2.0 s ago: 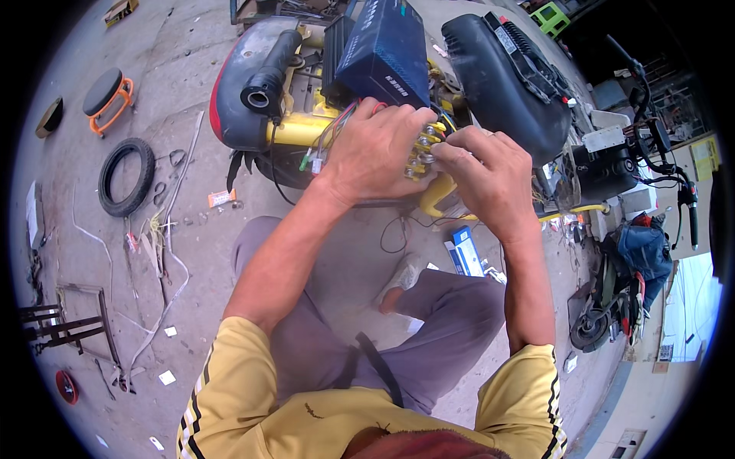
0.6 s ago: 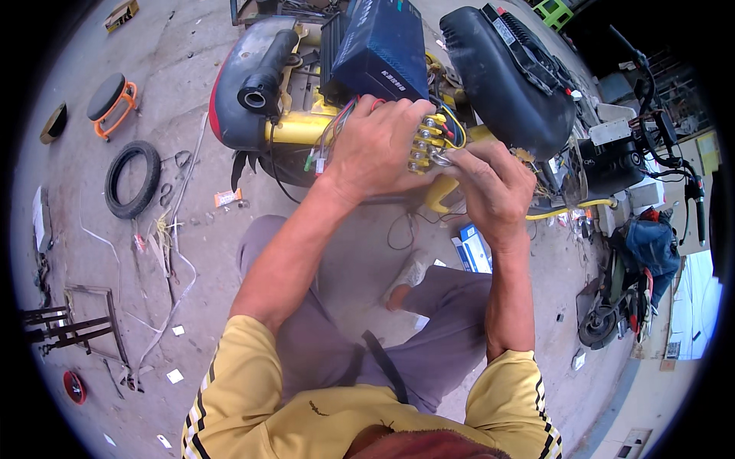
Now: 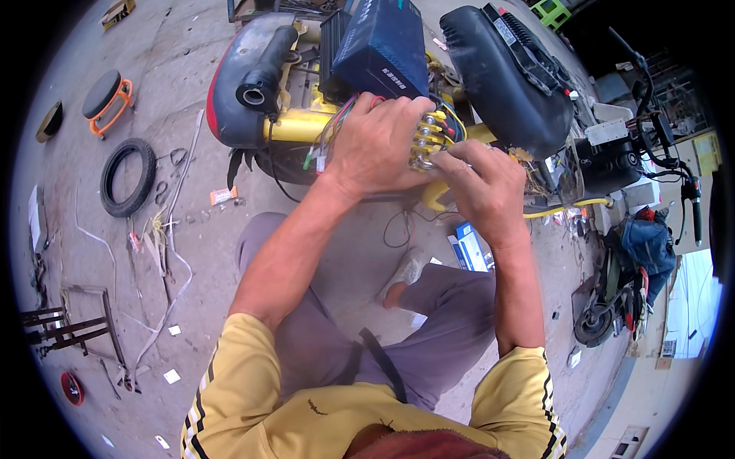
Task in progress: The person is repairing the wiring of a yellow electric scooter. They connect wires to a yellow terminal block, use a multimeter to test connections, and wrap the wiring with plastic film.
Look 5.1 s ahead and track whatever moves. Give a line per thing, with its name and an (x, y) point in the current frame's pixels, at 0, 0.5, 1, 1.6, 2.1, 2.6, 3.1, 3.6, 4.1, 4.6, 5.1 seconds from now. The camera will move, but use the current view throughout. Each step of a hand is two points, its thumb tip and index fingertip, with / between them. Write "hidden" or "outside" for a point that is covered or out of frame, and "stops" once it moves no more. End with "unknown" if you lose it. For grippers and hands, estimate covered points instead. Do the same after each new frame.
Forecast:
L-shaped metal socket wrench: (436, 164) (436, 168) (447, 178) (434, 176) (428, 177) (425, 176) (427, 177) (436, 167) stops
right hand: (452, 174)/(441, 159) (446, 176)/(441, 159) (447, 184)/(458, 170) (448, 184)/(439, 173) (440, 187)/(434, 169) (437, 184)/(435, 168) (430, 183)/(436, 169) (450, 175)/(445, 162) (451, 172)/(446, 156) (448, 179)/(442, 156) (439, 177)/(443, 162)

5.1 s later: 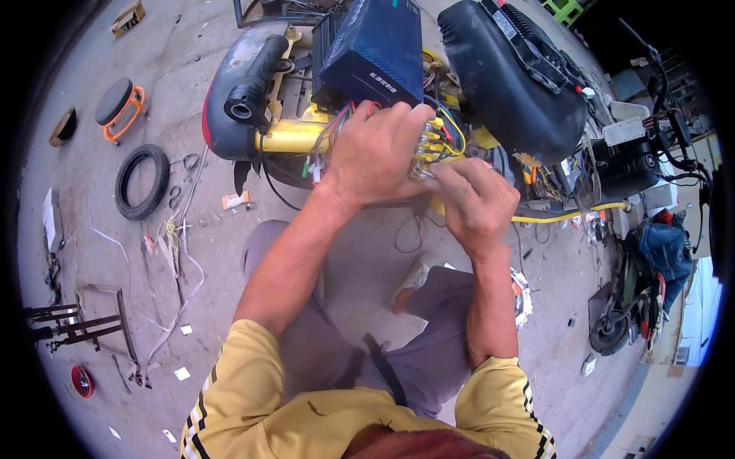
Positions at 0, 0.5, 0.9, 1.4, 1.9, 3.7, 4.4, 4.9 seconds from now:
yellow terminal block with wires: (426, 148) (425, 151) (425, 149) (424, 151) (423, 155) (423, 158) (405, 160) (394, 160)
L-shaped metal socket wrench: (430, 176) (434, 166) (434, 165) (446, 173) (446, 158) (442, 154) (398, 257) (407, 262)
left hand: (431, 167)/(426, 110) (430, 171)/(431, 113) (435, 169)/(430, 109) (435, 174)/(429, 112) (430, 168)/(433, 116) (430, 169)/(429, 117) (419, 177)/(418, 123) (402, 166)/(405, 126)
right hand: (439, 185)/(441, 170) (452, 176)/(444, 158) (449, 175)/(443, 156) (451, 182)/(458, 166) (450, 163)/(449, 151) (450, 159)/(448, 140) (398, 258)/(405, 256) (432, 225)/(439, 215)

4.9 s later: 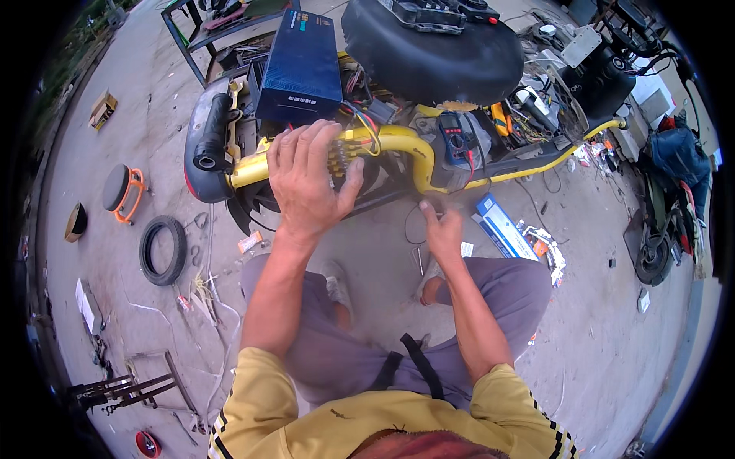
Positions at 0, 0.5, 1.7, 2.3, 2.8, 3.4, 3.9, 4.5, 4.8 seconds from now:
yellow terminal block with wires: (340, 157) (332, 171) (331, 167) (333, 168) (335, 169) stops
left hand: (352, 160)/(336, 125) (339, 168)/(331, 149) (340, 167)/(332, 149) (343, 164)/(333, 146) stops
right hand: (423, 207)/(428, 196) (401, 130)/(408, 119) (384, 130)/(391, 112) (398, 123)/(402, 122) (407, 120)/(407, 113) (413, 129)/(414, 107) (412, 129)/(413, 104) (410, 127)/(415, 109) (409, 132)/(412, 115)

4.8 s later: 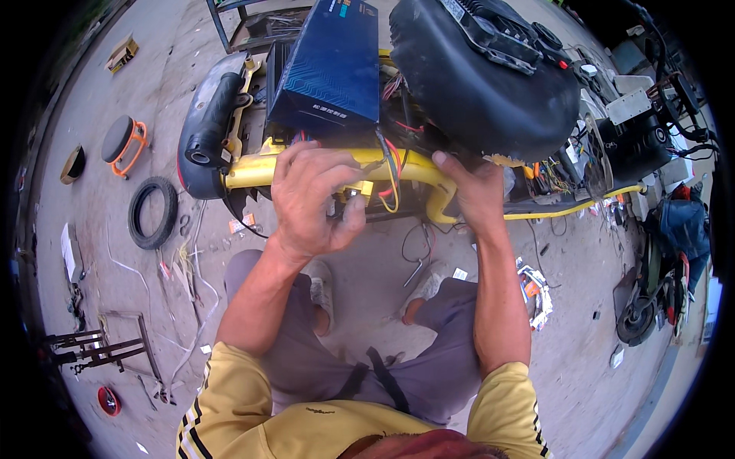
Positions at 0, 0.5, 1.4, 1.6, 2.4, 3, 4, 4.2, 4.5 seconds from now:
yellow terminal block with wires: (350, 195) (346, 189) (348, 191) (352, 190) (338, 181) (342, 188) stops
left hand: (359, 193)/(351, 172) (348, 188)/(346, 168) (359, 202)/(347, 155) (359, 204)/(353, 157) (335, 190)/(338, 144) (337, 194)/(343, 146) (414, 267)/(430, 266) (430, 267)/(449, 268) (435, 265)/(455, 263)
right hand: (434, 160)/(441, 139) (477, 159)/(476, 154) (435, 191)/(444, 167) (392, 218)/(412, 179) (488, 157)/(480, 154) (543, 192)/(543, 187) (503, 206)/(505, 203) (489, 217)/(489, 210) (513, 213)/(509, 206)

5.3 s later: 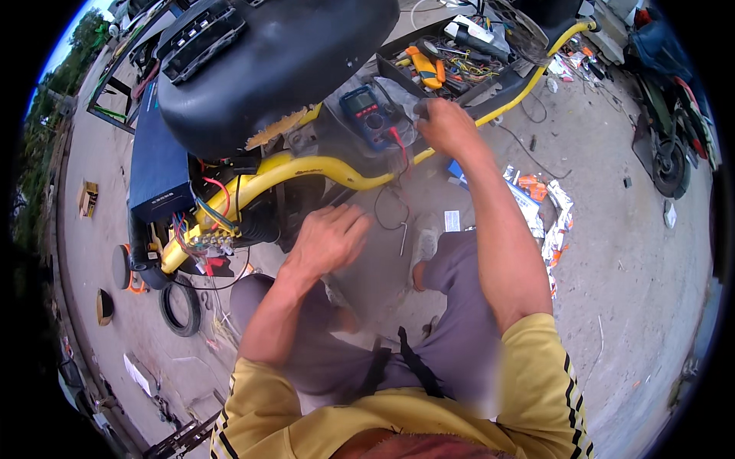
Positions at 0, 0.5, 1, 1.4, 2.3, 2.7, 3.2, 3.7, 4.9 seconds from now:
blue multimeter with test leads: (371, 117) (369, 116) (365, 103) (363, 109) (361, 115) (352, 104) (361, 115) stops
left hand: (356, 236)/(366, 222) (352, 238)/(360, 223) (347, 239)/(354, 223) (348, 240)/(353, 225) (352, 237)/(357, 224) (355, 240)/(359, 227) (356, 238)/(357, 227) (351, 244)/(352, 236) (356, 247)/(355, 238)
right hand: (422, 124)/(421, 118) (379, 156)/(401, 126) (377, 120)/(396, 123) (375, 122)/(395, 116) (386, 126)/(394, 102) (364, 146)/(366, 113) (390, 128)/(388, 117) (398, 112)/(401, 112) (363, 138)/(366, 134)

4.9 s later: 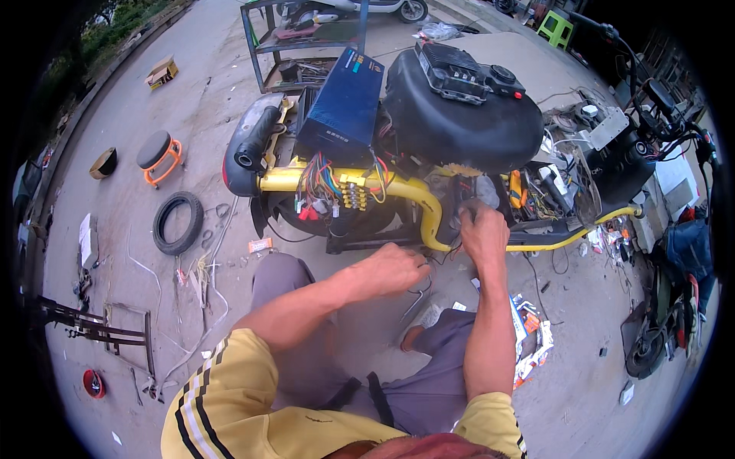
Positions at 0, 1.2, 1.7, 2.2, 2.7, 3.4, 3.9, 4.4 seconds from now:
left hand: (410, 279)/(413, 272) (342, 293)/(348, 293) (361, 289)/(364, 289) (396, 298)/(394, 287) (404, 296)/(405, 288) (429, 280)/(442, 265) (383, 255)/(378, 239) (358, 211)/(356, 172)
right hand: (468, 209)/(468, 208) (470, 203)/(473, 198) (453, 209)/(454, 206) (393, 164)/(395, 173) (382, 179)/(393, 188) (394, 231)/(409, 240) (386, 208)/(396, 177) (389, 190)/(395, 161)

